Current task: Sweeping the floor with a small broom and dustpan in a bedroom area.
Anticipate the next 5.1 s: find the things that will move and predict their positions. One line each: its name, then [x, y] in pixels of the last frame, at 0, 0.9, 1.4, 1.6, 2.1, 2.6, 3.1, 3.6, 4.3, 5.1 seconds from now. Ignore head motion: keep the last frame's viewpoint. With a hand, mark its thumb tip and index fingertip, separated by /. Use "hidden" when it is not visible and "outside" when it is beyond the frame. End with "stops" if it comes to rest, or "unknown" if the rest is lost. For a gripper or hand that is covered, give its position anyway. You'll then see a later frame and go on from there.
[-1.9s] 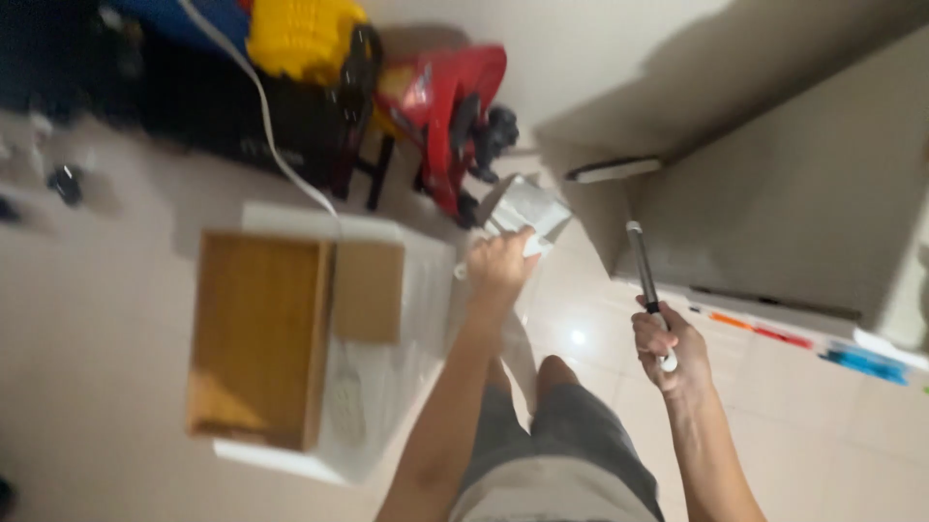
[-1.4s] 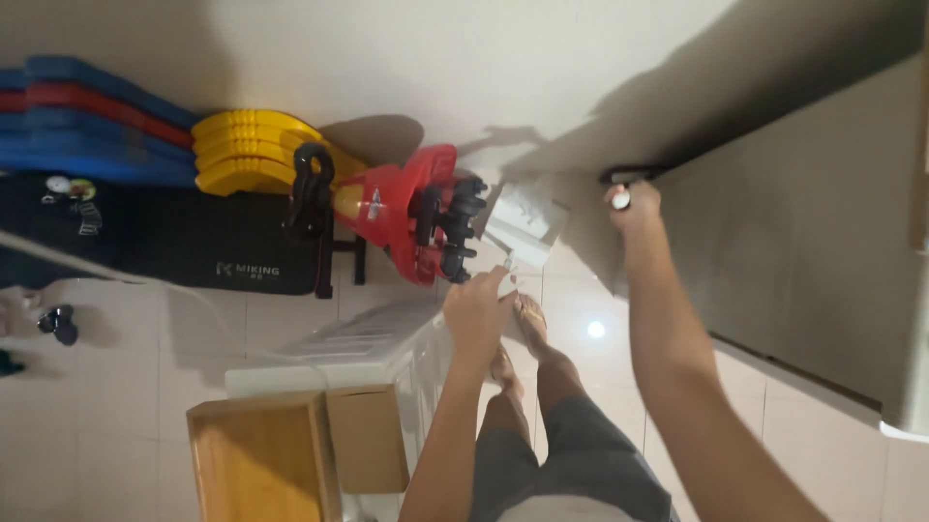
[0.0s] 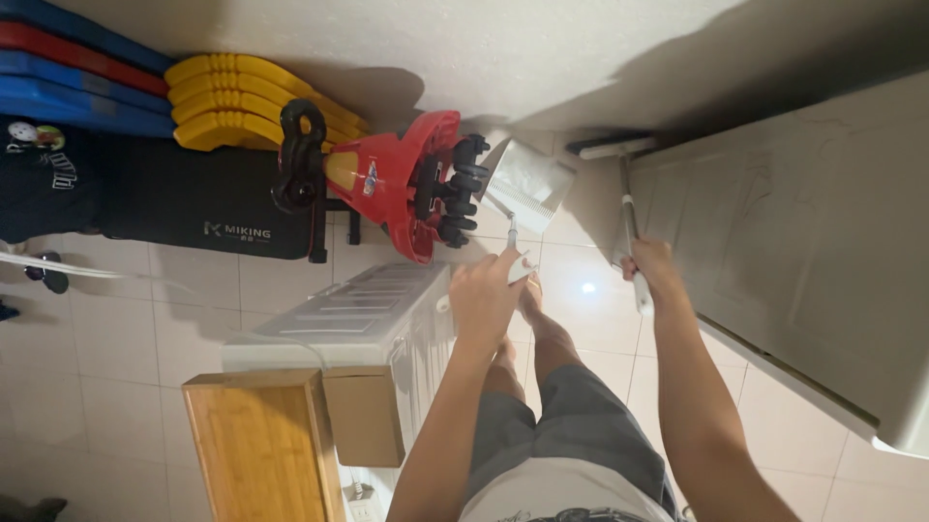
small broom with metal handle: [629, 207] [638, 155] [628, 186] [631, 201] [612, 219] [608, 252] [633, 350] [651, 321] [616, 293] [571, 379]
white long-handled dustpan: [527, 188] [523, 183] [514, 191] [510, 203] [497, 250] [489, 347] [504, 473] [533, 458] [524, 451] [487, 511]
left hand: [526, 277]/[519, 255] [515, 287]/[507, 267] [509, 281]/[500, 265] [510, 298]/[500, 277] [504, 362]/[490, 346] [492, 476]/[479, 461] outside outside outside outside
right hand: [633, 247]/[623, 242] [607, 181]/[613, 177] [622, 218]/[619, 224] [627, 236]/[628, 241] [654, 278]/[655, 264] [647, 296]/[643, 284] [672, 405]/[672, 415] [677, 390]/[675, 373] [669, 352]/[667, 332] [623, 431]/[623, 416]

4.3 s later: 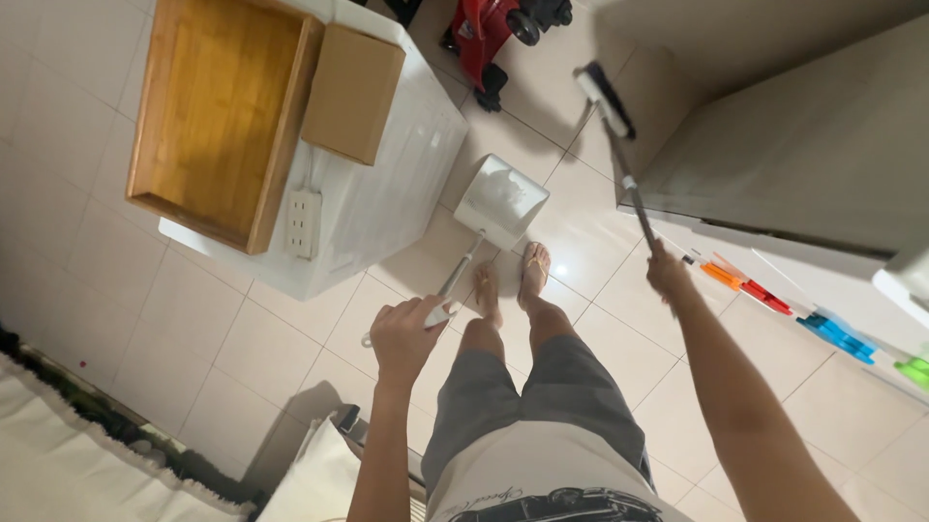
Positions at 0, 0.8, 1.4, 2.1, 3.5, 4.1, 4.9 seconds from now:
small broom with metal handle: [630, 184] [544, 247] [573, 278] [590, 392] [594, 344] [646, 125] [570, 271]
white long-handled dustpan: [501, 202] [426, 262] [433, 292] [483, 329] [573, 303] [523, 254] [485, 270]
left hand: [450, 313]/[440, 302] [408, 329]/[393, 308] [394, 328]/[403, 311] [421, 351]/[435, 345] [509, 299]/[514, 294] [459, 341]/[451, 323] [437, 330]/[431, 315]
right hand: [648, 260]/[656, 243] [567, 314]/[574, 301] [558, 349]/[565, 344] [553, 438]/[553, 442] [600, 427]/[611, 407] [651, 196]/[655, 198] [612, 360]/[619, 338]

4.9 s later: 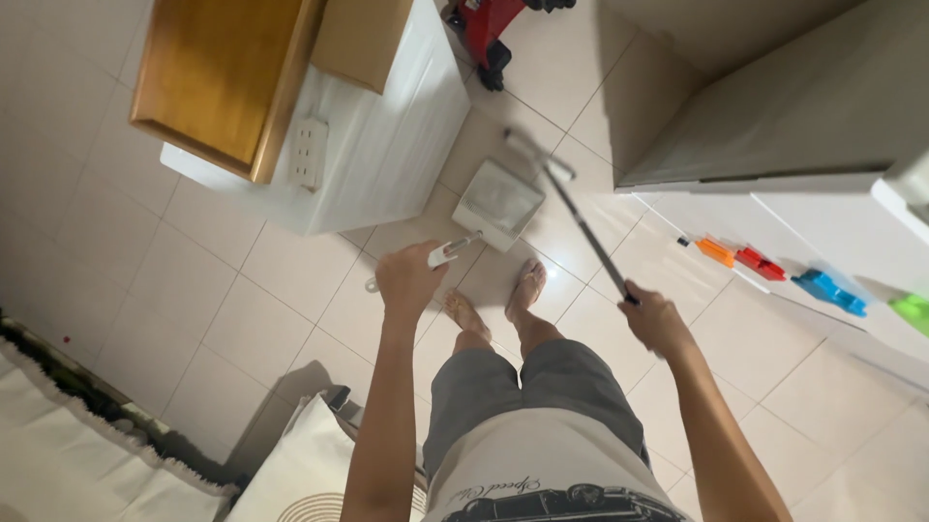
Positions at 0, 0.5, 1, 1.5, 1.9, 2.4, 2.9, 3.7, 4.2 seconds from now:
small broom with metal handle: [579, 222] [533, 257] [495, 270] [449, 299] [517, 381] [537, 435] [511, 414] [452, 399] [460, 437]
white long-handled dustpan: [498, 206] [473, 232] [433, 302] [410, 365] [427, 390] [445, 390] [443, 385] [404, 381] [402, 377]
left hand: [448, 266]/[442, 250] [443, 286]/[435, 268] [358, 382]/[355, 370] [307, 425]/[303, 415] [314, 425]/[312, 416] [349, 388]/[353, 382] [375, 368]/[372, 361] [355, 365]/[362, 357] [341, 360]/[339, 351]
right hand: [619, 307]/[626, 289] [567, 333]/[573, 306] [491, 375]/[512, 348] [460, 351]/[459, 347] [506, 449]/[505, 438] [508, 520]/[517, 501] [474, 466]/[493, 452] [440, 487]/[461, 460] outside/[462, 513]

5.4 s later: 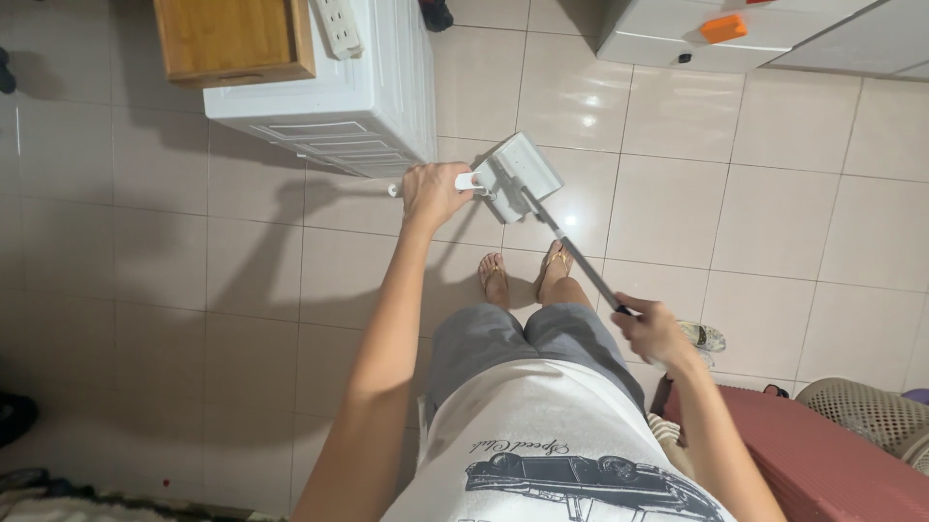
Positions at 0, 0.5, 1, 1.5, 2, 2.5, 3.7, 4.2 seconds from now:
small broom with metal handle: [560, 235] [586, 228] [561, 219] [585, 215] [558, 252] [598, 221] [625, 110] [631, 22]
white long-handled dustpan: [517, 178] [507, 179] [513, 177] [513, 179] [512, 181] [508, 182] [609, 94] [641, 50]
left hand: [473, 186]/[468, 183] [473, 187]/[470, 179] [474, 189]/[471, 180] [476, 186]/[475, 178] [484, 185]/[485, 176] [455, 223]/[456, 214] [521, 176]/[515, 170] [546, 120]/[537, 113]
right hand: [613, 318]/[613, 299] [660, 322]/[654, 303] [603, 290]/[603, 276] [639, 298]/[637, 279] [631, 333]/[630, 312] [644, 324]/[651, 300] [635, 182]/[634, 179] [630, 101]/[628, 99]

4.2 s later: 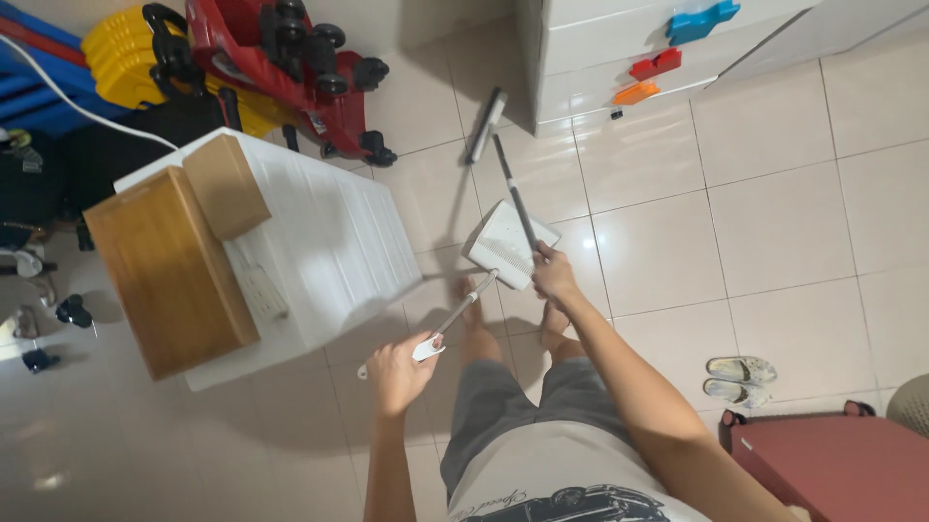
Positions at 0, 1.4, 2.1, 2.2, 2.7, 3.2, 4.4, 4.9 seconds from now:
small broom with metal handle: [511, 184] [503, 201] [543, 206] [550, 215] [604, 284] [592, 198] [643, 428] [582, 352]
white long-handled dustpan: [508, 245] [517, 199] [555, 218] [552, 212] [549, 212] [575, 219] [634, 318] [628, 295]
left hand: [439, 343]/[433, 335] [407, 278]/[417, 265] [442, 279]/[452, 267] [442, 273]/[450, 263] [437, 262]/[440, 254] [447, 262]/[456, 253] [540, 265]/[548, 263] [559, 256]/[566, 253]
right hand: [533, 254]/[537, 242] [499, 272]/[506, 266] [540, 272]/[540, 266] [544, 286]/[547, 283] [589, 359]/[591, 354] [577, 262]/[580, 257] [576, 473]/[596, 481] [532, 435]/[554, 422]

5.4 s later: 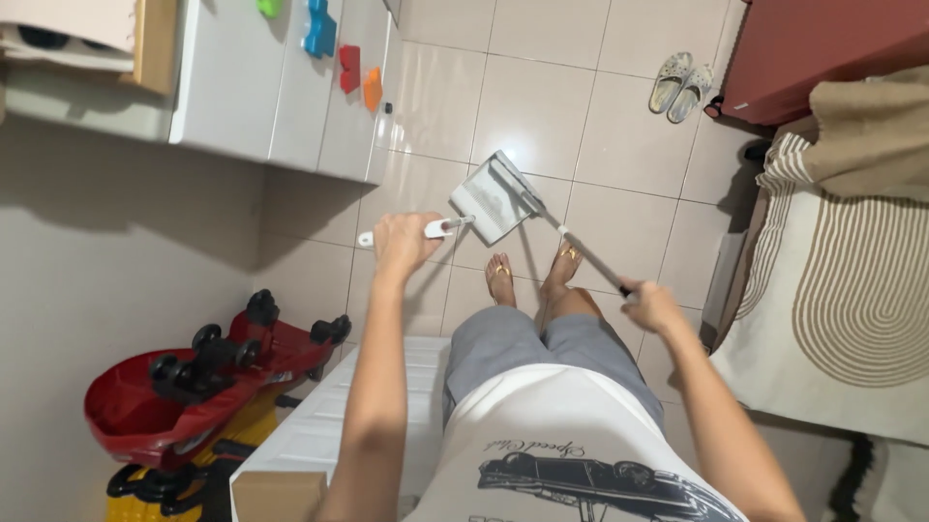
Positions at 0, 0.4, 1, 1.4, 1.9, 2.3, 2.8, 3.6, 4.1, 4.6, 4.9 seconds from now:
small broom with metal handle: [562, 231] [580, 171] [525, 123] [477, 72] [420, 64] stops
white long-handled dustpan: [492, 199] [477, 181] [440, 148] [425, 106] [440, 114] [439, 108] [422, 111] stops
small flat cardboard box: [279, 497] [279, 497] [279, 497] [279, 497] [279, 497] [279, 497] [279, 497] [279, 497] [277, 495] outside outside
left hand: [444, 233]/[442, 229] [387, 283]/[385, 272] [396, 214]/[393, 203] [394, 107]/[392, 97] [379, 47]/[373, 46] [373, 54]/[341, 21] [305, 110]/[268, 81] outside outside outside outside
right hand: [627, 312]/[624, 280] [629, 251]/[630, 230] [601, 156]/[590, 125] [461, 35]/[473, 30] outside/[353, 7] [386, 3]/[381, 8] [402, 111]/[395, 117] [448, 485]/[408, 464] [293, 476]/[288, 438] outside outside

